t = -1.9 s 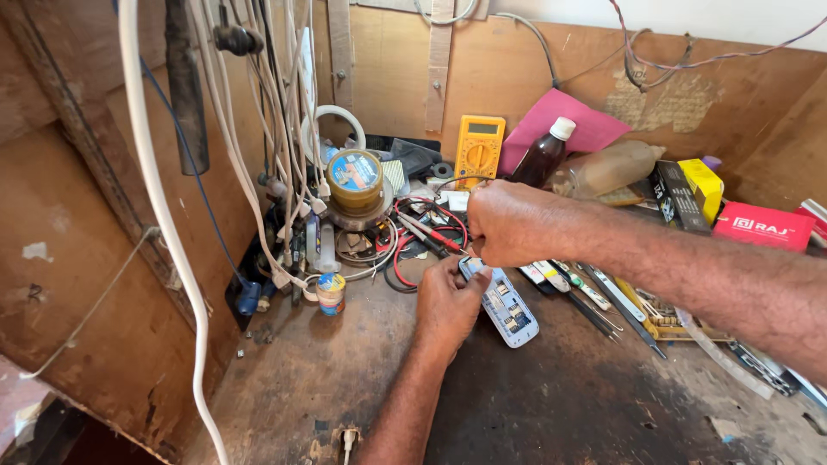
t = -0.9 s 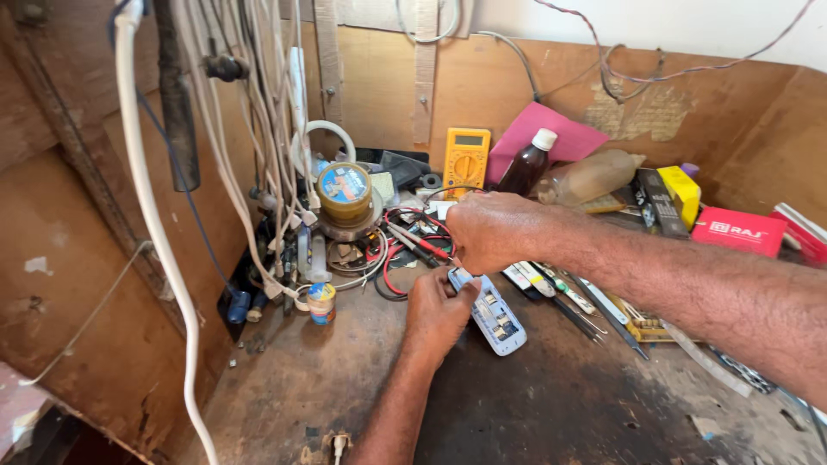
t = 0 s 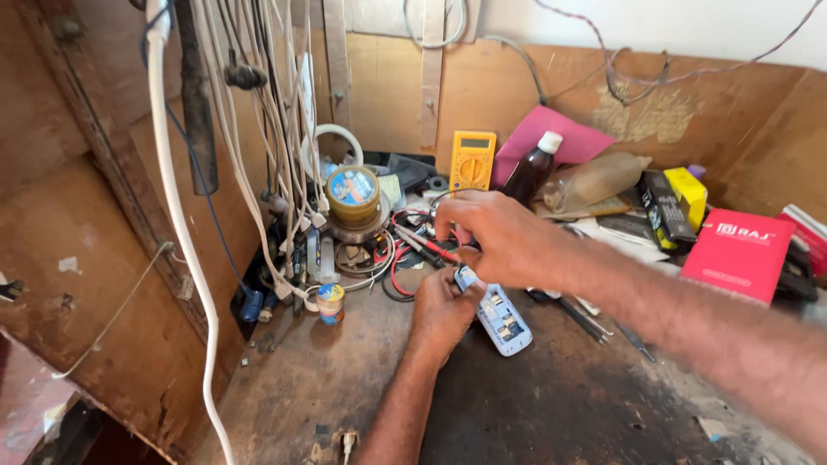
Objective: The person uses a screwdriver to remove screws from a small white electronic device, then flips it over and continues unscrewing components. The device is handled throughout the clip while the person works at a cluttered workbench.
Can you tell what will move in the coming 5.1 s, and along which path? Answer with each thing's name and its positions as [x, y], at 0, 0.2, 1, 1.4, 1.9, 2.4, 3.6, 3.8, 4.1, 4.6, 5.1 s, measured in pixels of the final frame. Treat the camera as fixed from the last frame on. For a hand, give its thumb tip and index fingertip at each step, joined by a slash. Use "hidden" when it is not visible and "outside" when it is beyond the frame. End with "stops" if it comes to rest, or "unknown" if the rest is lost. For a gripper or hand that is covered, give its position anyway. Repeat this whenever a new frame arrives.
small pale blue-white mobile phone: [496, 311] [496, 310] [472, 311] [460, 293] [477, 320] stops
small blue screwdriver: [465, 253] [474, 233] [476, 245] [470, 247] [474, 244] stops
left hand: [482, 285]/[482, 284] [481, 282]/[480, 283] [471, 286]/[471, 292] [471, 285]/[470, 292] [468, 285]/[470, 292] [470, 286]/[466, 298] [469, 286]/[466, 295] [473, 287]/[472, 292] [469, 293]/[470, 292] [472, 289]/[466, 299] [470, 290]/[466, 298]
right hand: [460, 255]/[447, 234] [459, 243]/[470, 203] [461, 256]/[486, 203] [455, 257]/[475, 209] [453, 257]/[475, 205] [458, 260]/[481, 208] [456, 255]/[479, 197] [459, 254]/[485, 196] [450, 261]/[477, 206] stops

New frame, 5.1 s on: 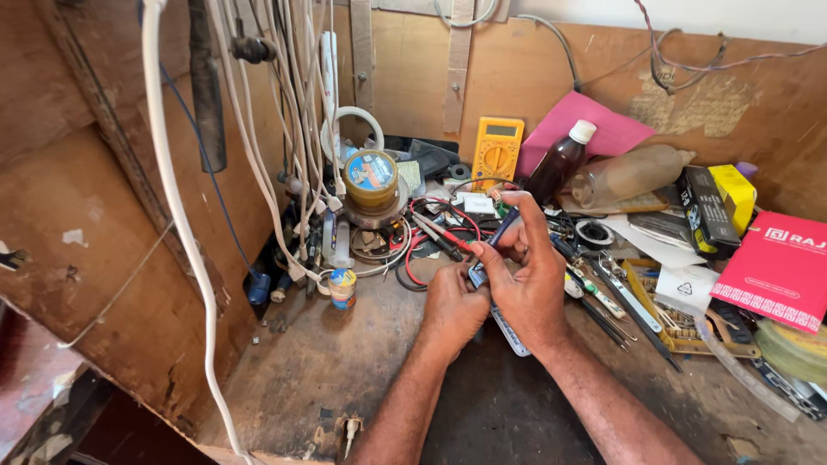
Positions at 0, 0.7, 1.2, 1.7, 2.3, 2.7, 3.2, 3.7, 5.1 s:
small pale blue-white mobile phone: [500, 315] [497, 313] [498, 315] [499, 272] [508, 267] [469, 253] [455, 251] [458, 250] [477, 233]
small blue screwdriver: [499, 234] [493, 232] [492, 233] [578, 213] [562, 250] [561, 230] [518, 268] [508, 278] [518, 263]
left hand: [490, 282]/[486, 290] [487, 279]/[489, 282] [488, 280]/[482, 293] [483, 251]/[480, 242] [476, 240]/[515, 252] [445, 234]/[482, 238] [432, 234]/[462, 231] [434, 234]/[466, 233] [459, 217]/[489, 223]
right hand: [476, 248]/[505, 195] [468, 250]/[501, 191] [475, 252]/[499, 193] [555, 229]/[561, 212] [539, 255]/[536, 257] [547, 238]/[544, 237] [519, 267]/[531, 245] [503, 280]/[512, 263] [514, 264]/[528, 267]

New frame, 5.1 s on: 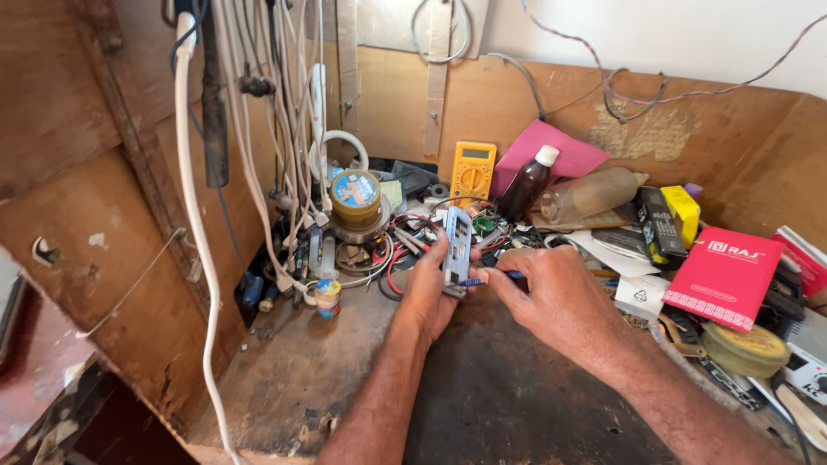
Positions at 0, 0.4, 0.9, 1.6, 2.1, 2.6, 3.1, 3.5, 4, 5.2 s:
small blue screwdriver: [491, 278] [490, 286] [489, 282] [489, 288] [481, 272] [473, 254] [470, 263] [472, 259] [479, 250] [474, 264]
left hand: [439, 236]/[467, 242] [436, 244]/[463, 248] [441, 241]/[472, 248] [446, 242]/[476, 256] [454, 249]/[477, 256] [439, 248]/[471, 241] [434, 248]/[463, 239] [433, 246]/[467, 238] [433, 241]/[461, 230] [430, 248]/[455, 239]
right hand: [487, 279]/[501, 282] [486, 292]/[480, 282] [471, 293]/[482, 288] [473, 296]/[478, 295] [487, 309]/[493, 298] [452, 264]/[469, 225] [462, 271]/[479, 228] [453, 270]/[478, 224] [464, 262]/[482, 220] [461, 276]/[486, 224]

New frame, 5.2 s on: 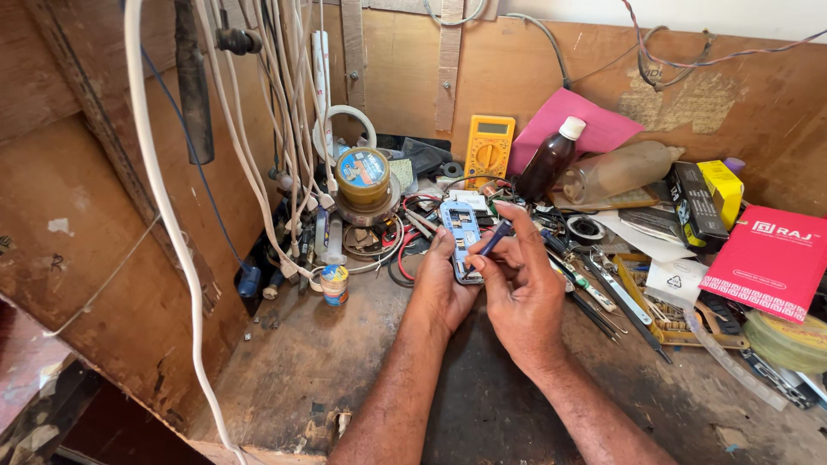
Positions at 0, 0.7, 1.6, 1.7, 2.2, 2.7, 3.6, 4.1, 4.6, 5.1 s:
right hand: [475, 259]/[504, 202] [474, 258]/[502, 210] [482, 254]/[516, 203] [488, 253]/[525, 201] [479, 259]/[512, 205] [466, 260]/[490, 212] [477, 260]/[498, 218] [483, 255]/[507, 207] [471, 260]/[500, 208] [471, 263]/[500, 212]

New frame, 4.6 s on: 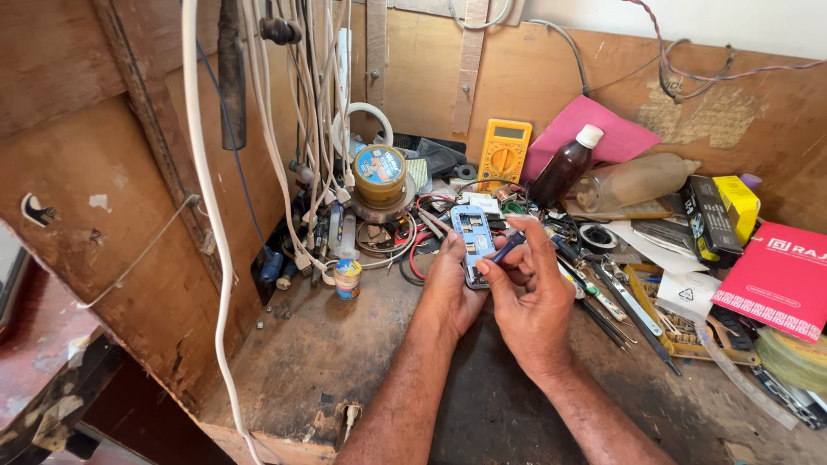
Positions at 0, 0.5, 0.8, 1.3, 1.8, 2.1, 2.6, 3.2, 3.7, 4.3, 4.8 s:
right hand: [482, 263]/[514, 213] [482, 266]/[514, 216] [485, 266]/[512, 219] [484, 261]/[514, 215] [481, 262]/[512, 213] [484, 267]/[511, 215] [484, 256]/[504, 218] [499, 257]/[509, 216] [487, 261]/[504, 219] [498, 255]/[509, 221] [500, 255]/[514, 211]

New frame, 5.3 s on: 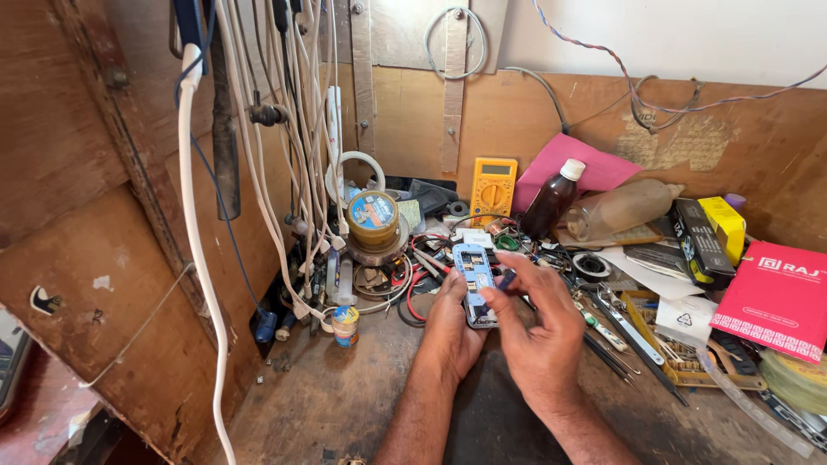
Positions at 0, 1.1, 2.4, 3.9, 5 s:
small pale blue-white mobile phone: [477, 284] [476, 282] [478, 280] [456, 286] [460, 282]
small blue screwdriver: [501, 284] [496, 288] [578, 265] [519, 303] [543, 247]
left hand: [456, 271]/[479, 258] [456, 270]/[480, 258] [470, 266]/[473, 251] [461, 276]/[467, 274] [479, 289]/[473, 273]
right hand: [489, 292]/[506, 251] [484, 295]/[503, 254] [572, 272]/[620, 227] [517, 322]/[526, 320] [535, 255]/[533, 245]

